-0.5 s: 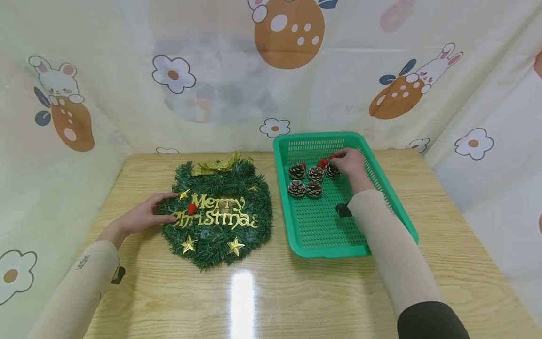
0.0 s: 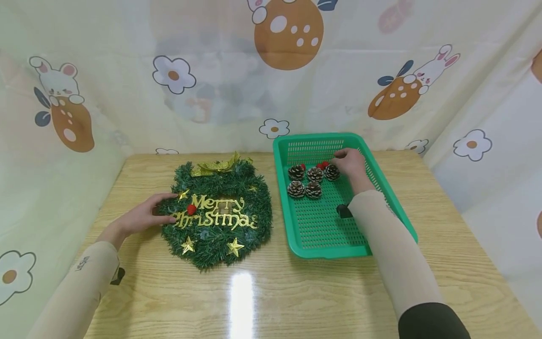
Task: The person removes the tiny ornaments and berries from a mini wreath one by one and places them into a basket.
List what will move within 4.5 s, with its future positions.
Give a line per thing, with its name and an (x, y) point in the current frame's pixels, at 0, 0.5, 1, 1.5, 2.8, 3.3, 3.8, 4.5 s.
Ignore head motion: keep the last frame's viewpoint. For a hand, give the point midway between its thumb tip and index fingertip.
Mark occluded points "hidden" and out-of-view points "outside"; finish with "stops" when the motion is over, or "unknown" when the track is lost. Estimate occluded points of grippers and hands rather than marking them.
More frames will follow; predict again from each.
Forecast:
right hand: (340, 158) (336, 145) (316, 129) (278, 126) (211, 179) (199, 197) (200, 205) (200, 206)

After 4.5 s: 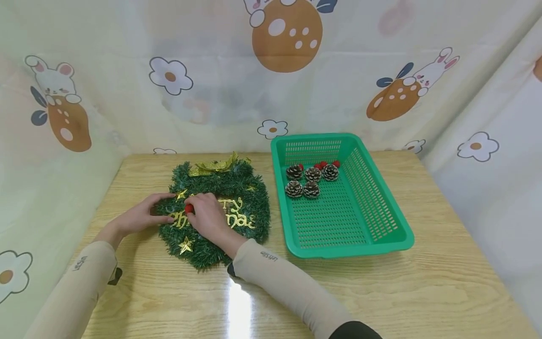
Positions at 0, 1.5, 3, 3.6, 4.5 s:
small red berry: (189, 208) (213, 145) (302, 144) (306, 157) (307, 165)
right hand: (198, 206) (221, 146) (308, 145) (313, 157) (313, 166)

